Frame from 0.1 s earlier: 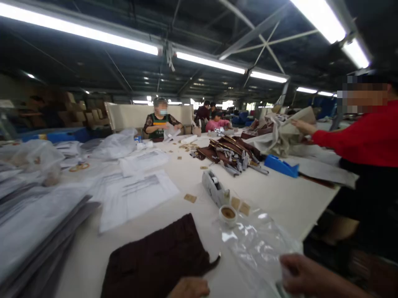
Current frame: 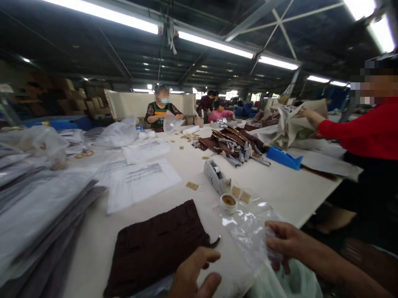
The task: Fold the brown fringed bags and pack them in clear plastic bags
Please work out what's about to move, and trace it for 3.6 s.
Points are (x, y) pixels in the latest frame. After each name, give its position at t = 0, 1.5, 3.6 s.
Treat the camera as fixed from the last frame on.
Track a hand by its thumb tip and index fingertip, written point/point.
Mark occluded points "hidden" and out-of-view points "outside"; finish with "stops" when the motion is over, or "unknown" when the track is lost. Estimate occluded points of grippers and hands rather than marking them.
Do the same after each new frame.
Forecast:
brown fringed bag: (159, 247) (161, 235) hidden
small bluish plastic packet: (272, 244) (147, 233) hidden
left hand: (221, 276)/(220, 262) (135, 244)/(138, 236) (137, 201)/(144, 199)
right hand: (263, 248)/(267, 252) (163, 242)/(158, 242) (182, 189)/(182, 189)

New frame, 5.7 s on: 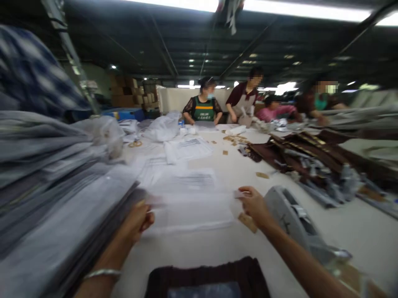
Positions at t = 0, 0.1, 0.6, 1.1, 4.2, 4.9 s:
brown fringed bag: (206, 283) (206, 283) (206, 283) (206, 283) outside outside
small bluish plastic packet: (205, 291) (205, 291) (205, 291) (205, 291) outside outside
clear printed plastic bag: (193, 203) (195, 204) (197, 210) (197, 228) outside outside
left hand: (153, 204)/(154, 203) (154, 206)/(155, 202) (161, 227)/(153, 239) (153, 250)/(154, 272) unknown
right hand: (235, 195)/(236, 193) (236, 198)/(239, 194) (239, 225)/(243, 220) (249, 259)/(254, 255) outside outside

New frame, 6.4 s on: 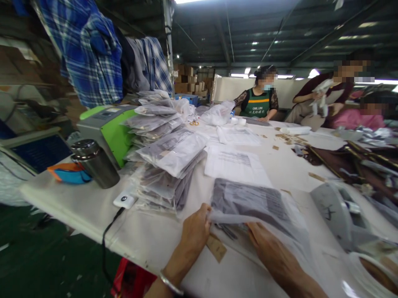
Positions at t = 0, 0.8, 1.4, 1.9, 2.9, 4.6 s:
brown paper tag: (216, 248) (215, 248) (212, 222) (215, 219) (217, 198) (233, 191)
left hand: (205, 217)/(210, 210) (201, 214)/(204, 204) (203, 218)/(208, 207) (203, 210)/(207, 208) (205, 228)/(212, 228) (260, 259)/(258, 250)
right hand: (252, 232)/(241, 226) (220, 241)/(204, 235) (220, 218)/(219, 218) (221, 226)/(211, 218) (224, 200)/(226, 203) (301, 276)/(284, 257)

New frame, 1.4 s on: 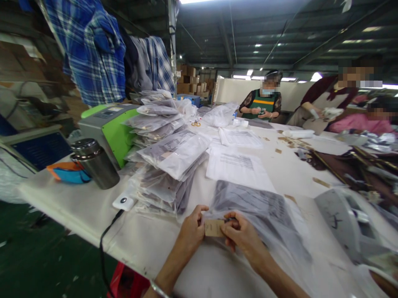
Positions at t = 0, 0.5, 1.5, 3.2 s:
clear printed plastic bag: (260, 223) (258, 221) (256, 228) (266, 229)
brown paper tag: (215, 228) (217, 225) (220, 203) (237, 197)
left hand: (204, 224)/(209, 211) (205, 215)/(209, 212) (207, 235)/(214, 235) (264, 270)/(262, 260)
right hand: (223, 224)/(221, 224) (223, 233)/(213, 223) (227, 206)/(229, 208) (310, 292)/(291, 270)

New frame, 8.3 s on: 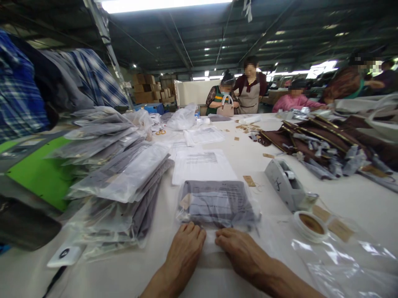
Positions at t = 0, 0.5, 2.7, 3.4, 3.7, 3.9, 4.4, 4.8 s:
left hand: (198, 240)/(204, 236) (173, 230)/(174, 233) (220, 237)/(228, 220) (232, 253)/(230, 220) (230, 251)/(229, 220) (231, 249)/(230, 219) (222, 236)/(229, 220) (229, 245)/(229, 220)
right hand: (225, 247)/(221, 254) (275, 238)/(275, 242) (318, 192)/(319, 199) (240, 208)/(240, 210) (231, 204)/(230, 207) (233, 198)/(225, 189) (302, 175)/(304, 186) (303, 179)/(303, 183)

